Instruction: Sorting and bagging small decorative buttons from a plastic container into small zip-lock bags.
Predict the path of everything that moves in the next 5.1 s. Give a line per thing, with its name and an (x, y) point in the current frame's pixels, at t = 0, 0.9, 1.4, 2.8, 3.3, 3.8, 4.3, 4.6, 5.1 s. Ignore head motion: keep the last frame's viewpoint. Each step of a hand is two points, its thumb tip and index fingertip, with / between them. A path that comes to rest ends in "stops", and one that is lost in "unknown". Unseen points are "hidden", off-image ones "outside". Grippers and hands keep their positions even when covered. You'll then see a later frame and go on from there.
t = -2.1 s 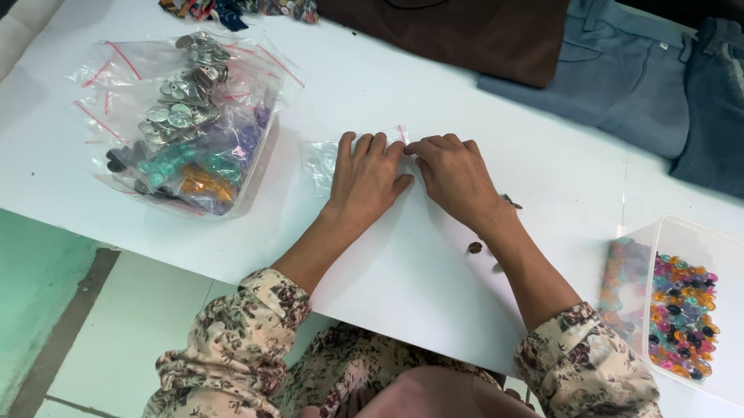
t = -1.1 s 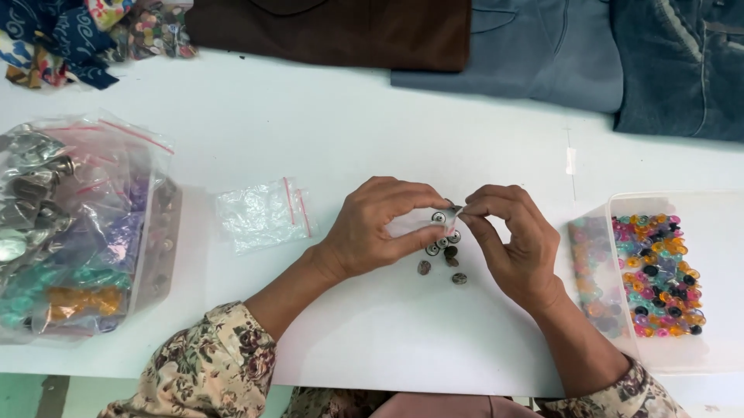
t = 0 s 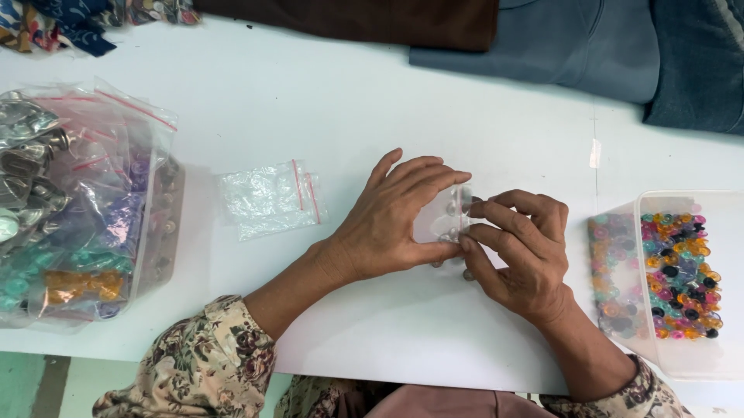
small clear zip-lock bag: (444, 215) (426, 194) (432, 197) (436, 213) (437, 213) (441, 214) (439, 215) (437, 211) (425, 188)
round metal button: (452, 209) (452, 209) (452, 209) (452, 209) (452, 209) (464, 210) (479, 210) hidden hidden
left hand: (463, 253)/(465, 173) (439, 229)/(447, 171) (445, 231)/(451, 173) (455, 247)/(463, 189) (454, 248)/(461, 190) (452, 246)/(458, 190) (456, 247)/(463, 192) (453, 242)/(460, 188) (441, 219)/(442, 162)
right hand: (462, 236)/(466, 236) (501, 188)/(495, 174) (484, 217)/(492, 208) (478, 195)/(478, 182) (495, 210)/(486, 191) (464, 210)/(466, 204) (485, 210)/(481, 199) (491, 201)/(488, 186) (478, 237)/(476, 225)

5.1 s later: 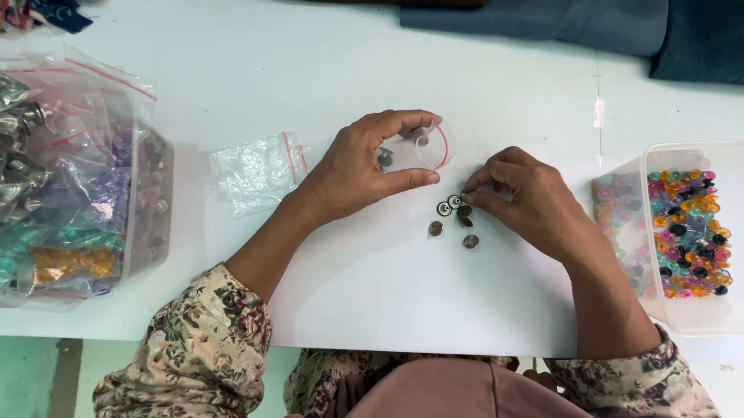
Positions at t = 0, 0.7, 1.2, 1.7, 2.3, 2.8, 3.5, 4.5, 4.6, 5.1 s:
small clear zip-lock bag: (415, 150) (430, 174) (396, 127) (404, 137) (428, 180) (399, 132) (434, 189) (433, 182) (434, 185) (422, 162)
round metal button: (466, 196) (449, 176) hidden hidden hidden hidden hidden hidden hidden hidden
round metal button: (435, 229) (435, 229) (434, 229) (444, 210) (431, 184) hidden hidden hidden hidden hidden
round metal button: (471, 242) (471, 242) (471, 242) (471, 242) (471, 242) (478, 244) (464, 200) hidden hidden hidden
round metal button: (465, 222) (465, 222) (465, 222) (465, 222) (465, 222) (465, 222) (465, 222) (486, 176) (478, 182) hidden
left hand: (433, 182)/(432, 122) (450, 207)/(455, 149) (418, 160)/(413, 95) (426, 172)/(425, 112) (447, 215)/(457, 155) (420, 163)/(417, 101) (451, 224)/(462, 170) (449, 219)/(457, 162) (451, 222)/(459, 166) (439, 196)/(444, 137)
right hand: (474, 202)/(471, 190) (472, 176)/(474, 164) (447, 234)/(438, 220) (453, 216)/(445, 206) (468, 196)/(469, 180) (480, 254)/(476, 253) (472, 200)/(465, 186) (488, 178)/(485, 173) (482, 183)/(478, 176) (465, 197)/(458, 183)

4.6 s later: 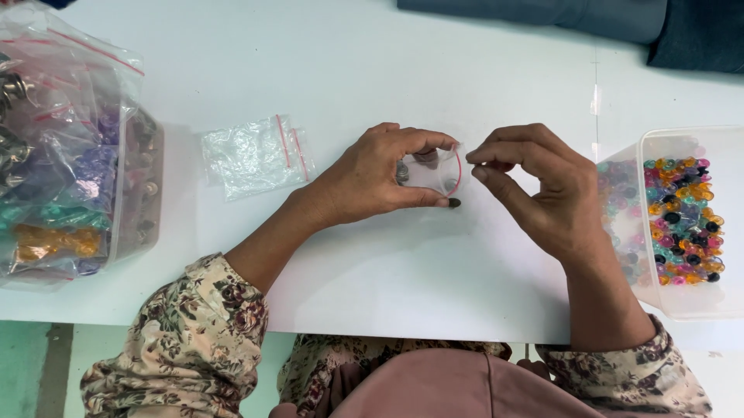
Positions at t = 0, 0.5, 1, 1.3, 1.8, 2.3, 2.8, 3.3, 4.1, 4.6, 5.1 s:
small clear zip-lock bag: (430, 170) (418, 145) (425, 159) (428, 165) (414, 140) (417, 148) (432, 169) (410, 127) (434, 169) (429, 156) (458, 136)
round metal button: hidden (451, 185) (467, 156) (465, 167) hidden hidden hidden hidden hidden hidden hidden
left hand: (447, 207)/(455, 150) (435, 180)/(440, 120) (441, 197)/(449, 137) (446, 207)/(454, 146) (431, 176)/(436, 115) (434, 185)/(441, 123) (446, 207)/(456, 147) (433, 162)/(432, 98) (452, 205)/(455, 148) (454, 168)/(416, 145) (443, 180)/(445, 125)
right hand: (478, 166)/(475, 159) (461, 183)/(454, 169) (474, 161)/(473, 153) (473, 170)/(474, 162) (464, 189)/(462, 179) (467, 194)/(457, 193) (493, 156)/(491, 148) (447, 198)/(442, 184) (482, 158)/(484, 148) (434, 188)/(452, 169) (446, 171)/(455, 160)

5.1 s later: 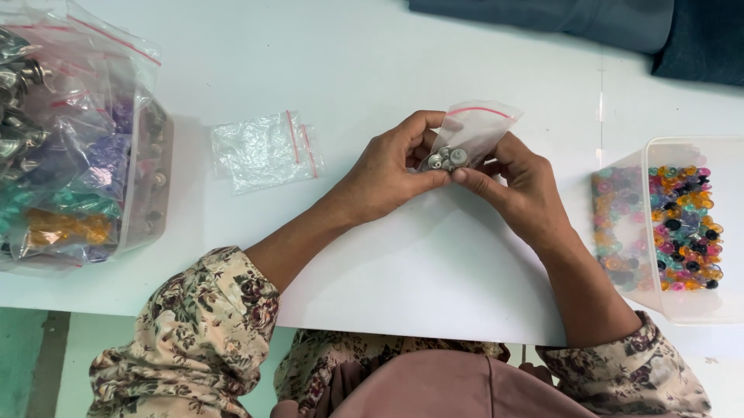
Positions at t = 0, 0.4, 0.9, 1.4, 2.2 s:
small clear zip-lock bag: (467, 137) (483, 125) (463, 130) (466, 150) (451, 166)
left hand: (451, 180)/(455, 125) (457, 171)/(453, 149) (458, 159)/(454, 149) (453, 155)/(450, 154) (454, 157)/(452, 142)
right hand: (455, 171)/(463, 160) (470, 153)/(471, 161) (461, 175)/(465, 176) (452, 163)/(455, 159) (462, 160)/(462, 171)

